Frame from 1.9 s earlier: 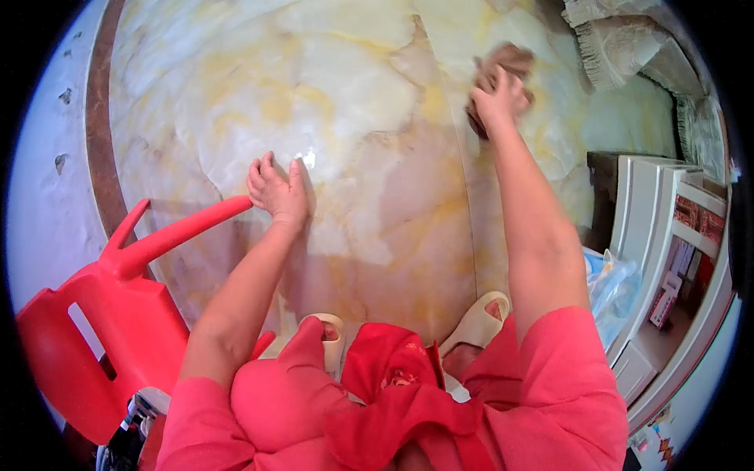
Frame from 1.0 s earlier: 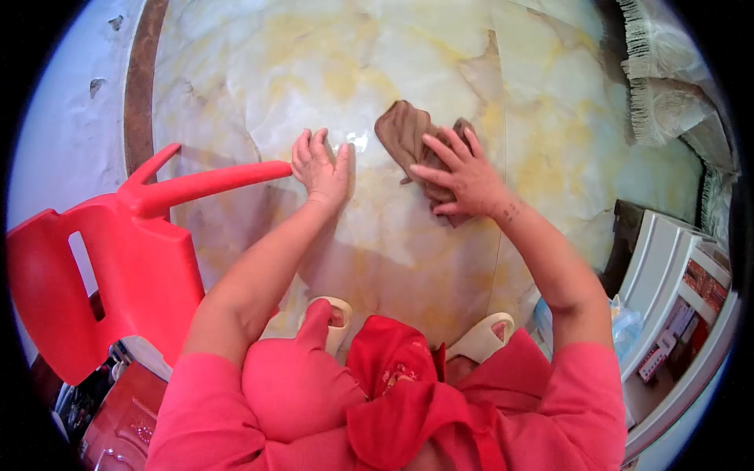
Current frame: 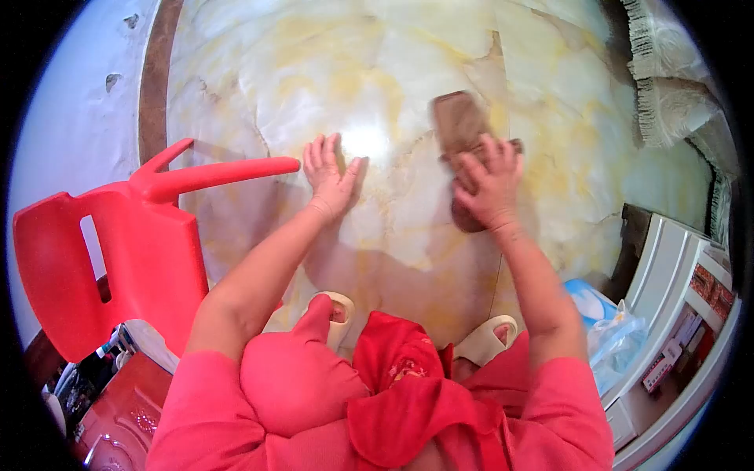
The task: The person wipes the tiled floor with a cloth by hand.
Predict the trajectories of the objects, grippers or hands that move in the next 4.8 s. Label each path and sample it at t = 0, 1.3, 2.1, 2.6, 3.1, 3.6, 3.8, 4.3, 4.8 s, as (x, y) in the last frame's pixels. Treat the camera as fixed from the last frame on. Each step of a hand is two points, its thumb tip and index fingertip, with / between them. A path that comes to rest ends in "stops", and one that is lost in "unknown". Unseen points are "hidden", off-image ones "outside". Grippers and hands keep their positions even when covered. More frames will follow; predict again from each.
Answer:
brown cleaning cloth: (470, 153) (511, 139) (411, 112) (426, 218) (457, 162) (561, 163) (490, 88) (481, 138) (412, 234)
left hand: (359, 164)/(334, 137) (363, 143)/(366, 138) (307, 92)/(353, 94) (308, 125)/(317, 118) (388, 155)/(354, 119) (391, 172)/(339, 120) (391, 173)/(338, 120) (390, 176)/(336, 119) (380, 161)/(338, 117)
right hand: (454, 186)/(458, 157) (502, 127)/(507, 112) (397, 135)/(414, 85) (429, 244)/(411, 238) (464, 190)/(446, 172) (545, 159)/(560, 139) (477, 113)/(479, 81) (475, 151)/(477, 121) (390, 236)/(409, 207)

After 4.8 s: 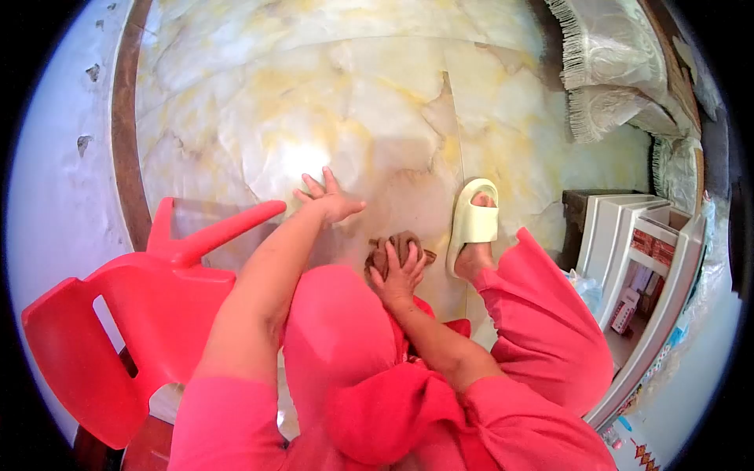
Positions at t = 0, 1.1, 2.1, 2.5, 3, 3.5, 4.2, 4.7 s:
brown cleaning cloth: (397, 256) (427, 209) (273, 72) (409, 6) (465, 19) (388, 22) (546, 85) outside
left hand: (367, 205)/(322, 168) (360, 168)/(299, 139) (362, 169)/(297, 145) (362, 168)/(296, 141) (358, 174)/(295, 145) (356, 175)/(295, 145) (348, 69)/(282, 89) (350, 72)/(281, 88)
right hand: (379, 260)/(392, 235) (407, 211)/(425, 186) (282, 87)/(273, 85) (417, 8)/outside (443, 45)/(462, 25) (403, 44)/(403, 35) (539, 66)/(552, 70) outside

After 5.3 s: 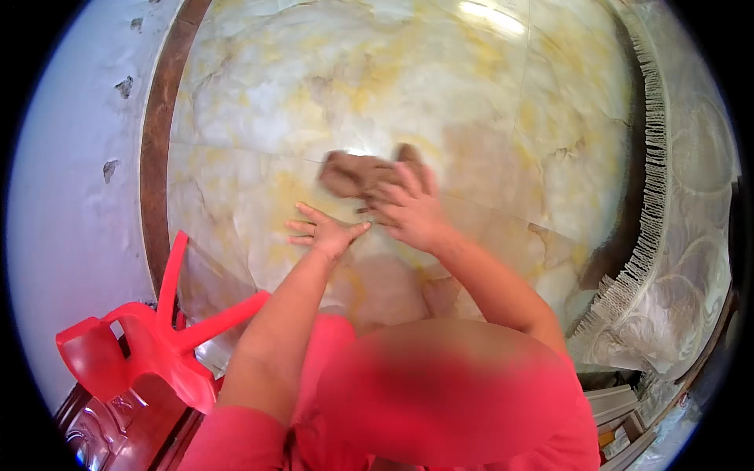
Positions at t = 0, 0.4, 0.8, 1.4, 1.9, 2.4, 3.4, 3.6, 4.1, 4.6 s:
brown cleaning cloth: (369, 178) (539, 249) (502, 280) (480, 255) (451, 145) (431, 64) (230, 133) (189, 120) outside outside
left hand: (368, 222)/(296, 209) (364, 232)/(301, 211) (290, 343)/(271, 320) (209, 338)/(217, 314) (238, 252)/(256, 232) (299, 122)/(304, 113) (222, 142)/(222, 144) (192, 136)/(188, 136) (251, 53)/(227, 49) (289, 39)/(253, 21)
right hand: (390, 225)/(377, 203) (502, 286)/(527, 260) (480, 323)/(491, 294) (485, 284)/(489, 267) (467, 205)/(452, 162) (406, 115)/(423, 77) (256, 141)/(232, 142) (211, 121)/(199, 116) outside outside

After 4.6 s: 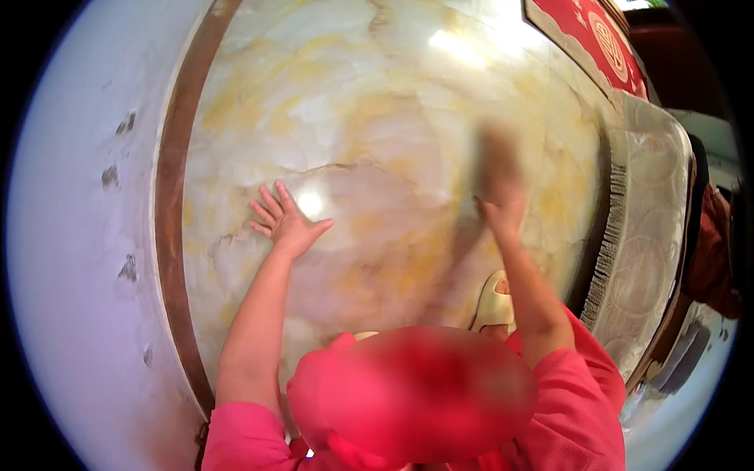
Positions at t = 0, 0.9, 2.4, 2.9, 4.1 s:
brown cleaning cloth: (497, 167) (609, 205) (289, 104) (547, 211) (569, 110)
left hand: (328, 222)/(274, 182) (333, 221)/(278, 182) (182, 194)/(189, 201) (332, 140)/(322, 140) (385, 123)/(375, 122)
right hand: (487, 189)/(491, 173) (615, 222)/(613, 208) (310, 131)/(300, 119) (549, 233)/(556, 215) (575, 130)/(572, 109)

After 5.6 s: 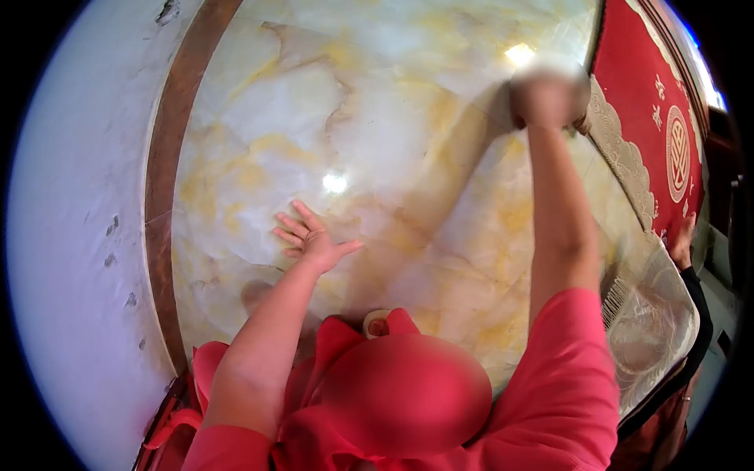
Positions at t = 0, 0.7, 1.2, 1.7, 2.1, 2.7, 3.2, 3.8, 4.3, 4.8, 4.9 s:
brown cleaning cloth: (548, 100) (515, 57) (412, 0) outside (246, 34) (385, 119) (383, 136) (476, 95) (536, 165) (417, 211) (470, 246)
right hand: (538, 80)/(544, 78) (528, 65)/(537, 41) (400, 11)/outside (432, 1)/outside (246, 38)/(242, 33) (414, 111)/(382, 105) (401, 156)/(368, 142) (474, 116)/(466, 86) (527, 170)/(531, 141) (415, 232)/(428, 200) (457, 258)/(476, 231)

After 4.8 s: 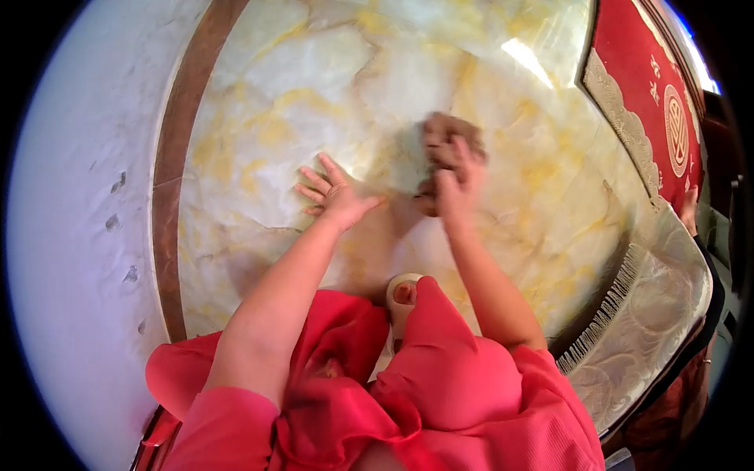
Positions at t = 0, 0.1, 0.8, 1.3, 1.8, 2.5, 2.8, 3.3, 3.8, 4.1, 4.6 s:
brown cleaning cloth: (448, 157) (500, 192) (458, 135) (348, 141) (349, 157) (353, 125) (357, 117) (365, 154) (349, 136) (338, 116) (435, 200)
left hand: (381, 199)/(317, 158) (374, 206)/(316, 161) (336, 232)/(311, 174) (321, 217)/(303, 182) (353, 198)/(339, 138) (344, 136)/(339, 114) (351, 126)/(338, 111) (361, 165)/(352, 158) (299, 168)/(320, 175) (314, 196)/(325, 198) (281, 206)/(287, 203)
right hand: (446, 178)/(458, 146) (489, 204)/(505, 178) (458, 139)/(465, 115) (339, 175)/(340, 135) (378, 193)/(351, 136) (365, 139)/(358, 107) (365, 131)/(388, 105) (380, 168)/(396, 135) (363, 160)/(352, 130) (359, 125)/(339, 107) (429, 207)/(436, 182)

